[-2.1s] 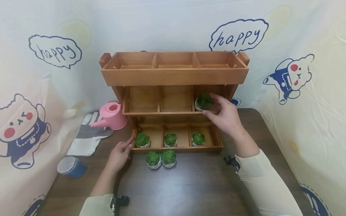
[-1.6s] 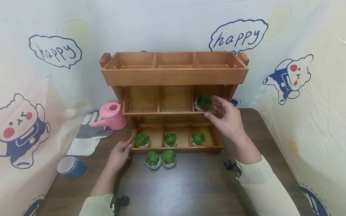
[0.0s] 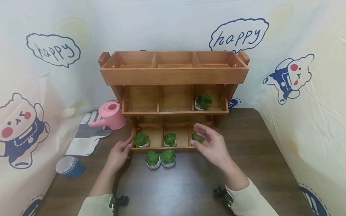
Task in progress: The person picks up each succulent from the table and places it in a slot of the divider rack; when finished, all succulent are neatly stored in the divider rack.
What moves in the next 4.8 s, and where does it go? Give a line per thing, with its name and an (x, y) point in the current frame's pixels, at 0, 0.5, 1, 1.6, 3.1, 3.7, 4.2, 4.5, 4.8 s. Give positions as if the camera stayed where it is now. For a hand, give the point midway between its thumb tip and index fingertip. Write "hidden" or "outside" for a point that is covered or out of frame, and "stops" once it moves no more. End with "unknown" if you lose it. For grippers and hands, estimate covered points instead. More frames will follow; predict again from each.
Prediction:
right hand: (188, 134) (181, 143) (175, 152) (169, 157) (160, 163) (160, 165) (160, 160) (160, 156) (159, 153)

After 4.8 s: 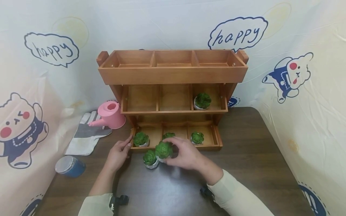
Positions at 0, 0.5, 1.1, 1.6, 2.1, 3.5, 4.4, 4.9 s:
green succulent in white pot: (164, 152) (165, 140) (164, 127) (164, 116) (166, 106) (167, 103) stops
right hand: (158, 152) (159, 140) (159, 127) (159, 116) (161, 106) (164, 103) (168, 110) (166, 116)

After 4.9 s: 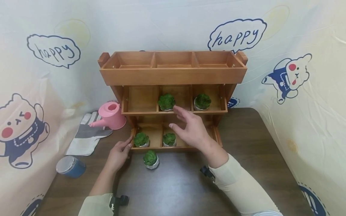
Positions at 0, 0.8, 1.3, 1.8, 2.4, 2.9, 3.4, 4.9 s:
right hand: (167, 116) (164, 126) (161, 131) (158, 136) (154, 145) (151, 153) (148, 157) (143, 159)

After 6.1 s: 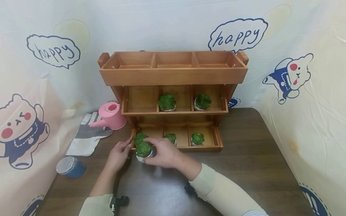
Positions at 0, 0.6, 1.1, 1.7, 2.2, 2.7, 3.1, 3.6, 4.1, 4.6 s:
green succulent in white pot: (144, 151) (143, 141) (141, 135) (135, 126) (131, 116) (133, 107) (134, 102) (134, 101) (132, 104) (133, 104)
right hand: (138, 150) (138, 140) (135, 133) (128, 125) (126, 115) (127, 107) (126, 100) (127, 99) (129, 103) (133, 107)

